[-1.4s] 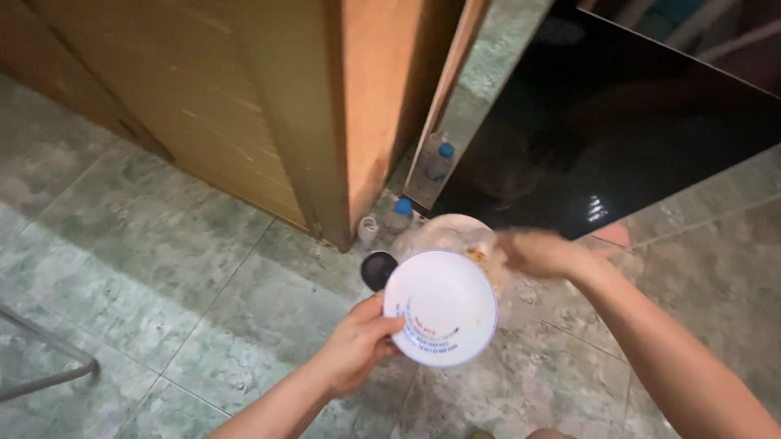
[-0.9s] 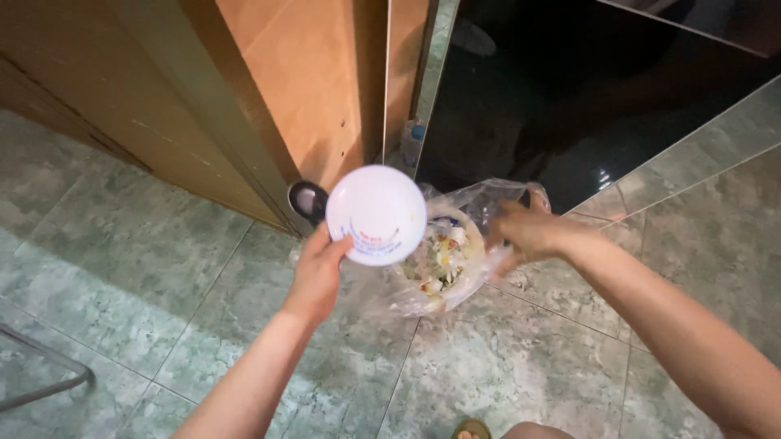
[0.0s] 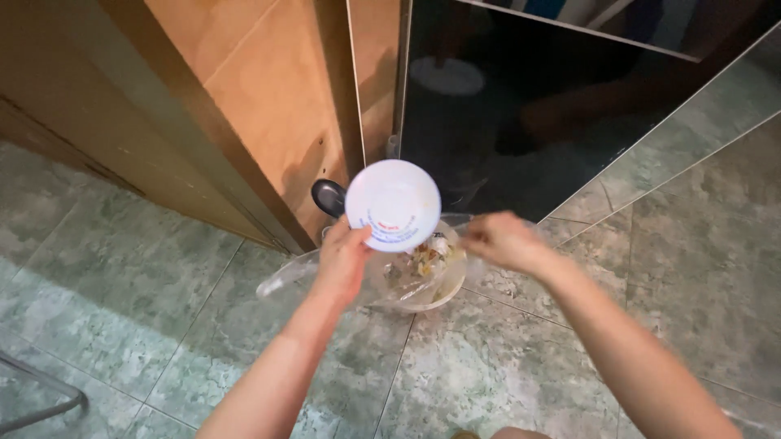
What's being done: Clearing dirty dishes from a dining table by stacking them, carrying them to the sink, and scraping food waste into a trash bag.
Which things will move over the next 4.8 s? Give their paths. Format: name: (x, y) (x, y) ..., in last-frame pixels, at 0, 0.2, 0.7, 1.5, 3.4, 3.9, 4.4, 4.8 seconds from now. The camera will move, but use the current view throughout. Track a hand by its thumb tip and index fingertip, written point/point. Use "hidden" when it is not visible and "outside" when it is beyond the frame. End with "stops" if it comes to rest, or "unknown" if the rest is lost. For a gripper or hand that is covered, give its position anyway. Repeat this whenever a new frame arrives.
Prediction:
small white plate with printed text: (393, 205) (380, 184) (367, 180) (349, 213) hidden hidden hidden hidden
metal spoon: (331, 199) (321, 177) (312, 174) (274, 205) hidden hidden hidden hidden
clear plastic trash bag with food scraps: (421, 266) (419, 258) (420, 251) (420, 277) (350, 227) hidden hidden hidden
left hand: (372, 224)/(370, 208) (362, 199)/(349, 184) (352, 194)/(342, 180) (321, 234)/(321, 213) unknown
right hand: (460, 250)/(470, 254) (465, 252)/(453, 217) (449, 240)/(454, 230) (406, 377)/(396, 357) unknown

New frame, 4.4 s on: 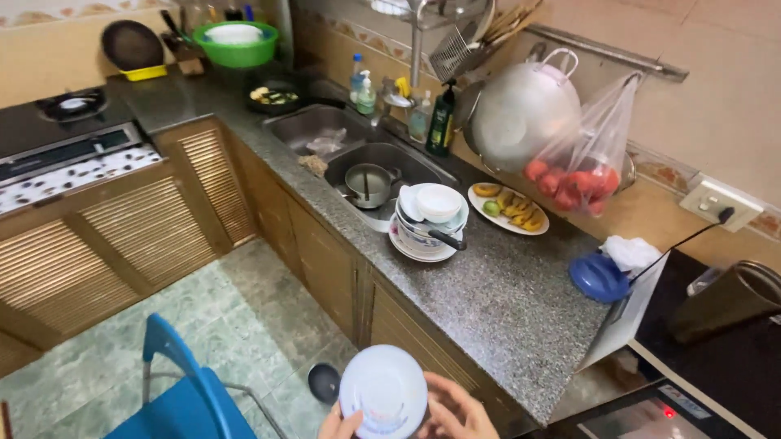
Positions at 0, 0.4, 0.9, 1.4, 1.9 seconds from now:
small white plate with printed text: (383, 391) (415, 243) (469, 179) (449, 191) (446, 189)
metal spoon: (325, 384) (368, 233) (398, 174) (409, 167) hidden
left hand: (356, 421)/(352, 400) (378, 271)/(389, 256) (381, 186)/(395, 192) (389, 169)/(398, 176) (414, 192)/(418, 199)
right hand: (430, 402)/(423, 375) (441, 243)/(433, 241) (480, 180)/(477, 177) (455, 193)/(455, 196) (444, 188)/(453, 186)

